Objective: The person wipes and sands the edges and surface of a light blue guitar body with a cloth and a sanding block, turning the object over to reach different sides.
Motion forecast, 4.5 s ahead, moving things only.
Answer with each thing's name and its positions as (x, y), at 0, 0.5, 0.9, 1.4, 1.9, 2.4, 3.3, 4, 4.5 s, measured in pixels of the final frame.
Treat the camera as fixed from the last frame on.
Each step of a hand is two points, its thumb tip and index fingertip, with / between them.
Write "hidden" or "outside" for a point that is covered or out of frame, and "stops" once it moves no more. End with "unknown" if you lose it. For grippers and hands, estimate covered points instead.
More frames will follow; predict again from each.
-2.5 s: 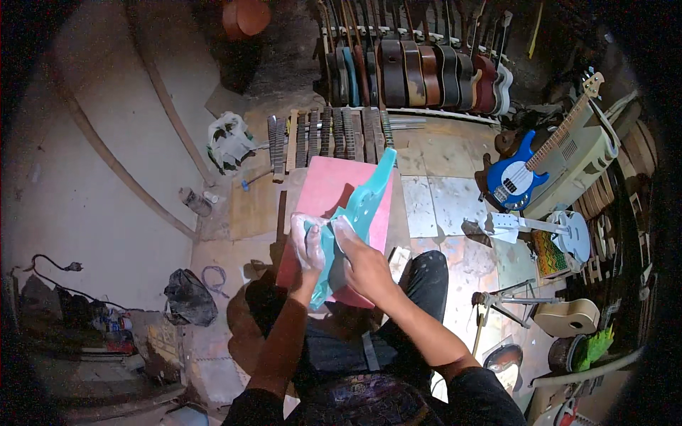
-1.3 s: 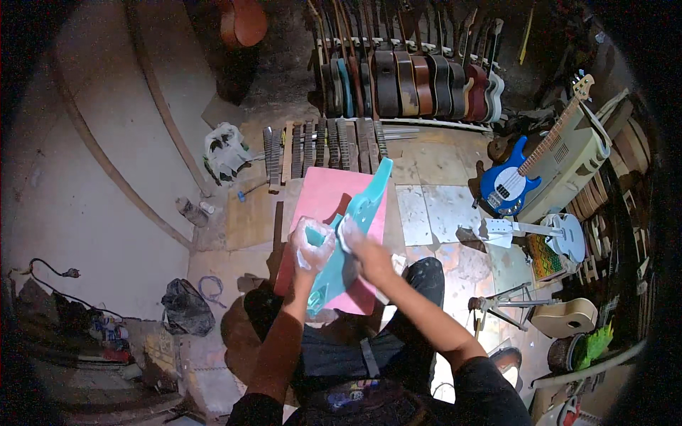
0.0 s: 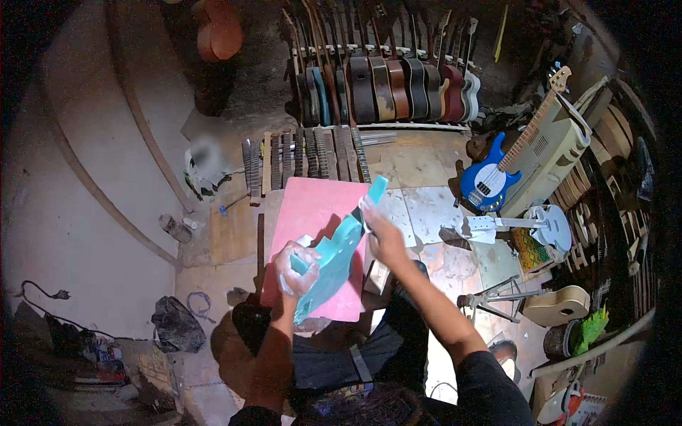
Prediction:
light blue guitar body: (332, 256) (330, 253) (326, 242) (325, 239) (328, 239) (324, 238) (320, 240) (323, 249) (323, 251)
white sanding cloth: (364, 211) (362, 212) (327, 245) (322, 231) (324, 260) (321, 235) (319, 250) (316, 277) (305, 297)
left hand: (316, 262)/(301, 259) (313, 265)/(298, 258) (293, 243)/(305, 245) (303, 235)/(306, 236) (305, 231)/(316, 235) (301, 224)/(313, 230) (290, 228)/(304, 232) stops
right hand: (375, 231)/(364, 207) (367, 241)/(361, 211) (335, 279)/(324, 248) (325, 276)/(321, 242) (330, 279)/(316, 257) (326, 269)/(319, 242) (324, 274)/(315, 249) (329, 296)/(311, 279) (317, 321)/(303, 299)

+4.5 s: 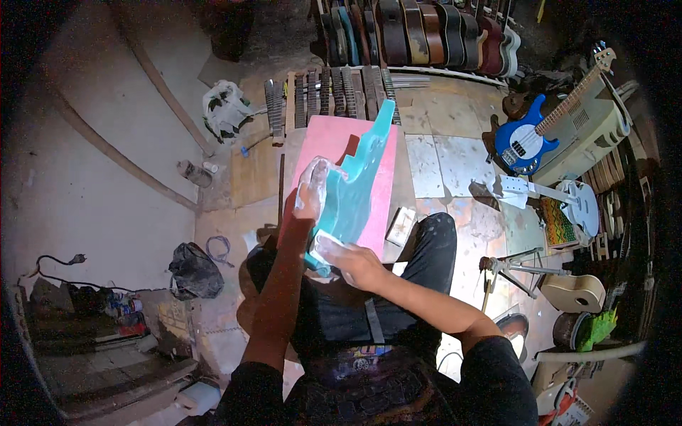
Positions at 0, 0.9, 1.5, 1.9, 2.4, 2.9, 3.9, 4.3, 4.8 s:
light blue guitar body: (346, 194) (344, 191) (338, 183) (347, 200) (367, 197) (363, 200) (365, 207) (356, 209) (356, 207)
white sanding cloth: (323, 244) (316, 248) (338, 210) (394, 114) (406, 127) (389, 147) (373, 216) (409, 129) (382, 162)
left hand: (311, 166)/(327, 173) (340, 176)/(323, 165) (330, 190)/(312, 175) (349, 223)/(331, 210) (363, 234)/(357, 217) (363, 239)/(357, 222) (375, 227)/(340, 171) (358, 231)/(341, 183) (357, 241)/(348, 224)
right hand: (334, 270)/(321, 246) (333, 266)/(315, 249) (351, 232)/(341, 207) (413, 149)/(396, 121) (419, 159)/(400, 138) (415, 164)/(392, 144) (383, 233)/(361, 210) (424, 164)/(407, 138) (410, 184)/(387, 161)

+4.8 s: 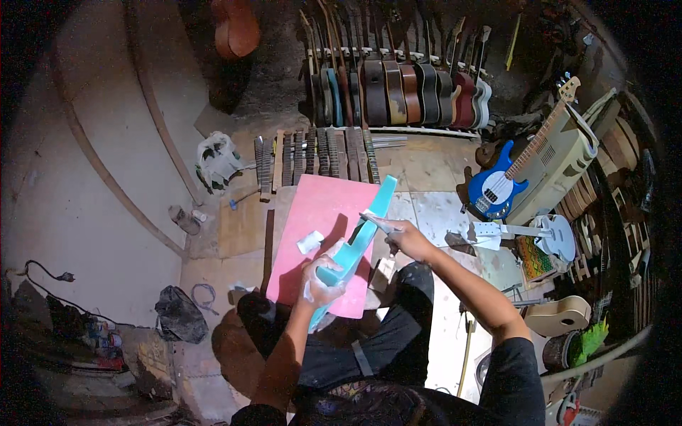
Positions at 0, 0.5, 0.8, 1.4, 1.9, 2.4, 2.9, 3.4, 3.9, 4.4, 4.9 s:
light blue guitar body: (345, 256) (332, 251) (327, 244) (323, 241) (321, 236) (324, 237) (326, 235) (326, 239) (324, 246) (331, 249) (321, 248)
white sanding cloth: (368, 216) (394, 181) (325, 256) (327, 251) (314, 236) (319, 243) (316, 230) (318, 247) (338, 258) (336, 289) (327, 310)
left hand: (347, 285)/(339, 270) (308, 258)/(303, 256) (312, 235)/(304, 235) (290, 226)/(298, 223) (284, 225)/(296, 224) (292, 225)/(305, 225) (293, 224)/(304, 222) (288, 225)/(302, 226) (307, 232)/(306, 227) (340, 239)/(321, 218) (316, 230)/(295, 211)
right hand: (392, 235)/(372, 216) (395, 210)/(392, 183) (330, 285)/(324, 256) (333, 277)/(322, 252) (324, 271)/(311, 248) (327, 271)/(315, 246) (328, 265)/(315, 238) (328, 273)/(316, 246) (349, 283)/(337, 260) (347, 316)/(331, 294) (339, 332)/(324, 316)

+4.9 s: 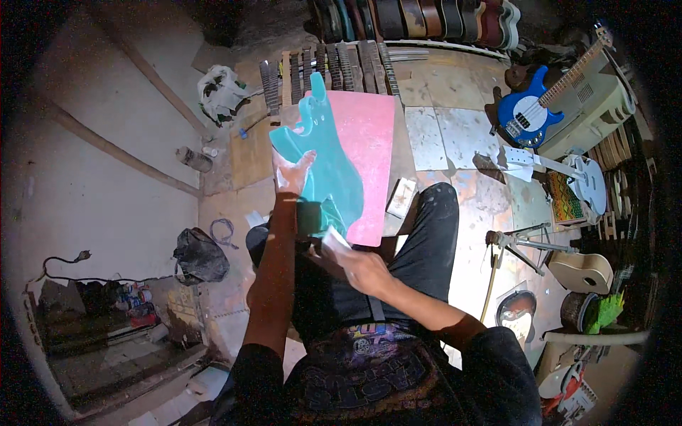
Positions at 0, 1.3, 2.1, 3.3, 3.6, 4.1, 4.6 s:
white sanding cloth: (334, 241) hidden (355, 209) (373, 211) (374, 210) (377, 208) hidden
sanding block: (402, 197) (402, 197) (411, 177) (368, 219) (371, 219) (371, 219) (371, 228)
left hand: (315, 150)/(291, 132) (304, 206)/(315, 209) (350, 209)/(347, 206) (334, 187)/(311, 181) (327, 197)/(294, 203) (378, 209)/(371, 199) (377, 226)/(373, 206)
right hand: (349, 266)/(331, 248) (395, 201)/(391, 194) (399, 183)/(412, 181) (385, 205)/(376, 206) (388, 206)/(381, 206) (390, 206)/(382, 205) (392, 215)/(370, 217)

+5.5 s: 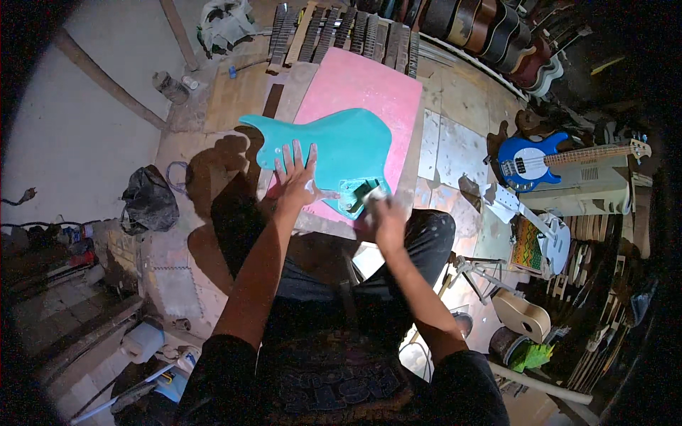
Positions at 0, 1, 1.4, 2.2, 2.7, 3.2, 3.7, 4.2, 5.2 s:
sanding block: (374, 198) (377, 201) (385, 175) (367, 200) (349, 219) (344, 213) (370, 207) (350, 218) (391, 195)
right hand: (373, 211)/(372, 203) (378, 213)/(379, 203) (389, 195)/(388, 177) (365, 221)/(365, 204) (347, 223)/(345, 211) (349, 227)/(343, 213) (364, 224)/(367, 209) (361, 226)/(362, 212) (388, 205)/(393, 193)

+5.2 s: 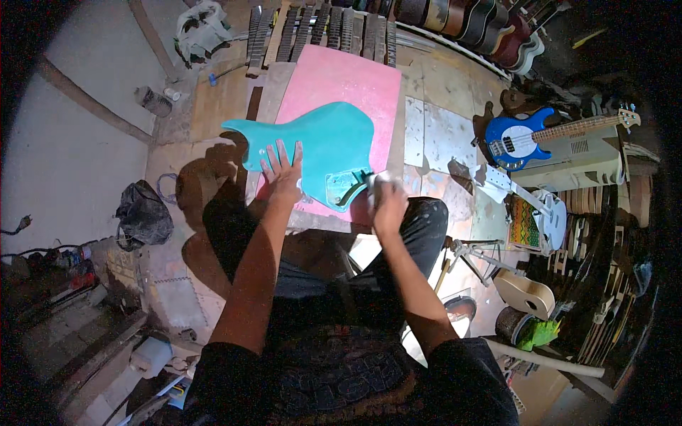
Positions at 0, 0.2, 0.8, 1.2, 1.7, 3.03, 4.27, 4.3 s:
sanding block: (378, 184) (377, 185) (383, 185) (343, 208) (328, 204) (367, 190) (417, 193) (415, 192)
right hand: (376, 195)/(380, 182) (372, 196)/(379, 183) (376, 191)/(390, 183) (346, 219)/(347, 203) (332, 220)/(326, 208) (368, 199)/(374, 181) (421, 193)/(425, 184) (418, 193)/(423, 184)

